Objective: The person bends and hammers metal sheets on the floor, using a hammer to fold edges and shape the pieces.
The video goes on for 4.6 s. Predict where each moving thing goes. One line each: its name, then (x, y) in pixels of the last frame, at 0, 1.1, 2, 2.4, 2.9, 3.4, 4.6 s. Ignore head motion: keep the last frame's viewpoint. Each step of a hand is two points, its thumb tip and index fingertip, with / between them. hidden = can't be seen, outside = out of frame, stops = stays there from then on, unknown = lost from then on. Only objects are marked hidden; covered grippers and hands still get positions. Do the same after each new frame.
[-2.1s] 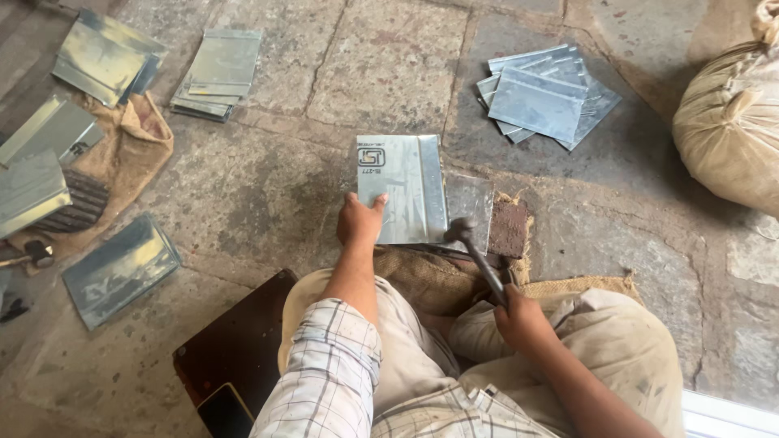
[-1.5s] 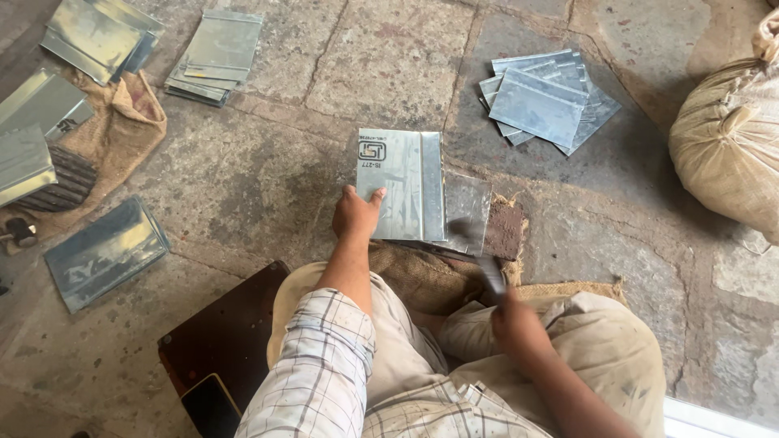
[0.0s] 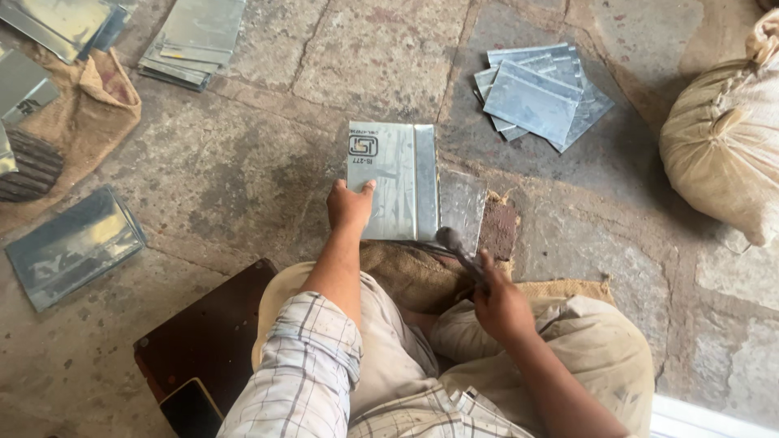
galvanized metal sheet with ISI logo: (392, 181) (397, 182) (399, 184) (402, 184) (406, 190) stops
hammer: (466, 262) (576, 238) (486, 218) (588, 227) (632, 176) (530, 183) (498, 206)
left hand: (372, 183)/(351, 188) (375, 183)/(357, 188) (380, 183)/(360, 188) (382, 182)/(358, 184) (384, 188)/(367, 192) (387, 189)/(364, 190) (387, 190)/(362, 185)
right hand: (480, 286)/(482, 248) (533, 253)/(533, 244) (489, 245)/(498, 226) (545, 249)/(543, 237) (592, 221)/(588, 210) (529, 214)/(531, 201) (500, 233)/(504, 227)

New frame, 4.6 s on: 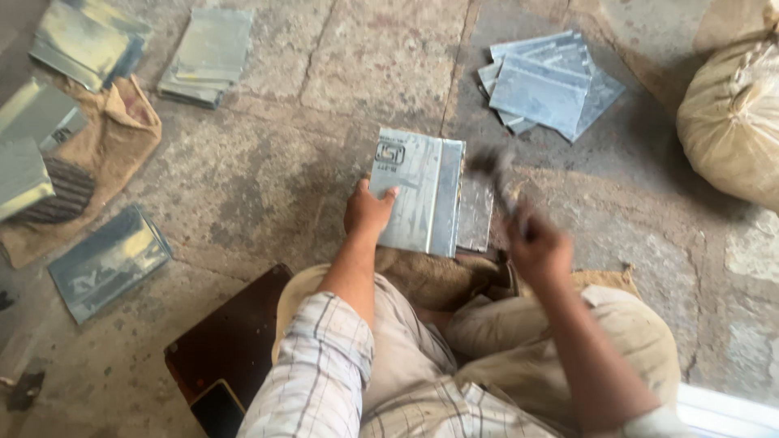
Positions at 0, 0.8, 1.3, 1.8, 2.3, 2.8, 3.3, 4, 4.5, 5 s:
galvanized metal sheet with ISI logo: (415, 192) (419, 197) (419, 197) (422, 198) (421, 203) (421, 205) (418, 209) (419, 211) stops
hammer: (506, 198) (566, 155) (504, 209) (509, 221) (650, 185) (595, 132) (498, 197) (516, 183) (491, 223) (640, 212)
right hand: (511, 226)/(514, 219) (561, 197)/(566, 181) (509, 229)/(511, 238) (524, 230)/(514, 232) (615, 228)/(595, 218) (590, 191)/(578, 177) (511, 220)/(516, 208) (532, 211)/(538, 196) (505, 229)/(505, 230) (599, 229)/(586, 234)

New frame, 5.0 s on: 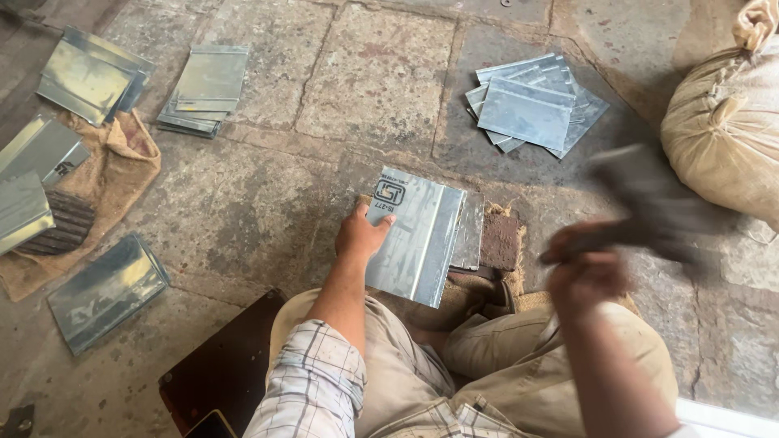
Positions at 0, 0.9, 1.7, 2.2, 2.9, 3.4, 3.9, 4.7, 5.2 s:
galvanized metal sheet with ISI logo: (411, 236) (411, 238) (410, 241) (411, 242) (410, 243) (410, 243) (411, 246) (476, 175) (439, 212)
hammer: (621, 227) (485, 216) (554, 151) (489, 214) (512, 194) (491, 223) (494, 208) (527, 246) (525, 252)
left hand: (393, 218)/(367, 209) (393, 216)/(367, 200) (392, 216)/(366, 202) (394, 217)/(367, 204) (395, 219)/(367, 203) (394, 220)/(367, 206) (397, 220)/(368, 205) (432, 173)/(429, 175) (393, 206)/(379, 186)
right hand: (583, 245)/(572, 251) (499, 235)/(499, 227) (554, 201)/(550, 193) (499, 233)/(501, 228) (516, 220)/(512, 222) (507, 232)/(506, 228) (504, 227)/(506, 224) (523, 252)/(519, 258) (515, 247)/(516, 259)

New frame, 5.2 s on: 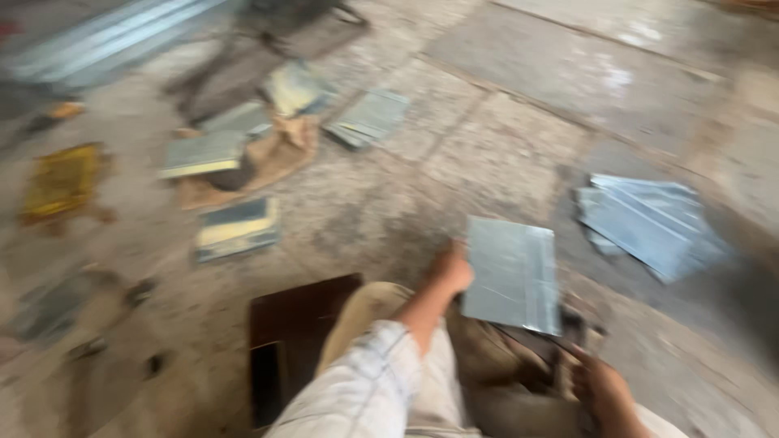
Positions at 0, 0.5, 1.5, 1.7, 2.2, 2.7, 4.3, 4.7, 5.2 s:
galvanized metal sheet with ISI logo: (511, 275) (502, 280) (483, 258) (482, 258) (480, 255) (487, 258) (490, 254) (490, 255) (494, 262)
hammer: (582, 350) (572, 358) (576, 311) (543, 338) (535, 349) (589, 317) outside (524, 336) outside
left hand: (472, 253)/(467, 232) (480, 279)/(461, 284) (466, 257)/(441, 253) (463, 258)/(443, 259) (461, 256)/(441, 256) (467, 257)/(446, 253) (470, 255)/(447, 253) (471, 254)/(446, 252) (474, 258)/(451, 257)
right hand: (573, 342)/(569, 353) (566, 343)/(560, 348) (563, 341)/(575, 333) (541, 349)/(554, 333) (528, 373)/(539, 366) (585, 350)/(581, 355) (762, 378)/(723, 365) (531, 356)/(538, 348) (693, 402)/(701, 383)

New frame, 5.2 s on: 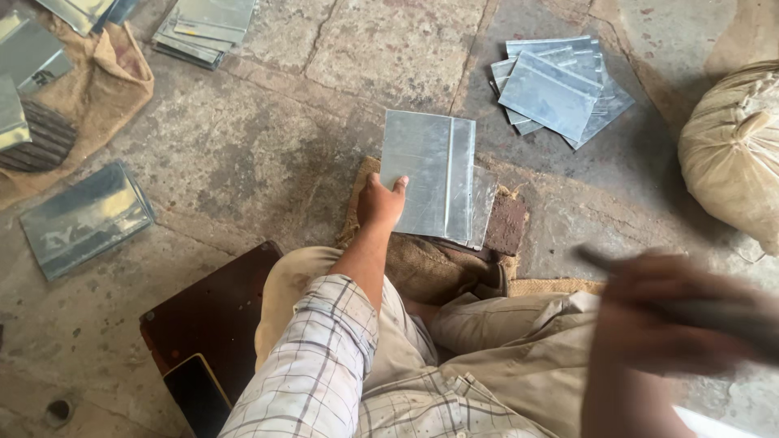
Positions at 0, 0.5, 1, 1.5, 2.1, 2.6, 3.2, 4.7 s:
galvanized metal sheet with ISI logo: (426, 175) (417, 166) (418, 166) (428, 175) (433, 177) (435, 183) (437, 184) (435, 202)
hammer: (712, 310) (666, 206) (504, 232) (646, 193) (512, 201) (483, 235) (487, 233) (511, 210)
left hand: (405, 178)/(379, 181) (396, 173)/(375, 178) (396, 173)/(375, 179) (405, 176)/(384, 180) (406, 177)/(382, 179) (409, 179)/(383, 179) (409, 182)/(384, 182) (416, 191)/(379, 174)
right hand: (643, 288)/(649, 266) (604, 257)/(595, 249) (498, 261)/(503, 253) (610, 248)/(620, 228) (530, 242)/(533, 224) (493, 260)/(495, 251) (501, 253)/(504, 242) (519, 248)/(521, 240)

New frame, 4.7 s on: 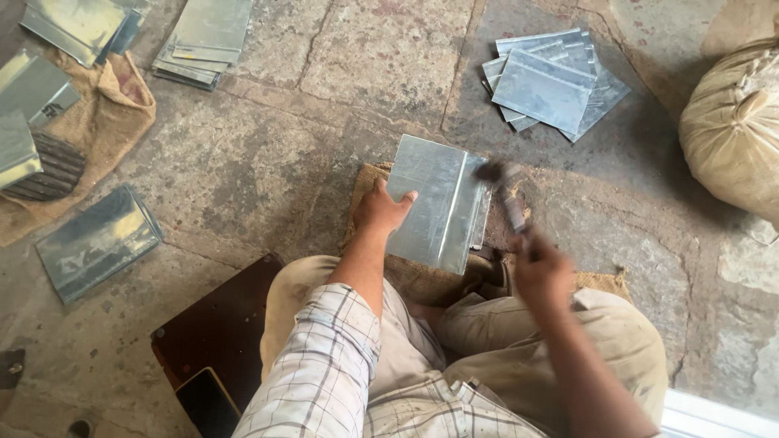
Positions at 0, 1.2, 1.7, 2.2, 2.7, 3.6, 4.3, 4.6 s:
galvanized metal sheet with ISI logo: (435, 203) (435, 211) (432, 218) (432, 221) stops
hammer: (510, 206) (512, 223) (720, 259) (600, 151) (491, 211) (732, 124) (631, 100) (487, 210)
right hand: (521, 243)/(522, 235) (521, 239)/(518, 245) (670, 265)/(683, 241) (591, 208)/(590, 203) (498, 240)/(501, 241) (672, 176)/(664, 173) (600, 166)/(599, 163) (515, 218)/(515, 211)

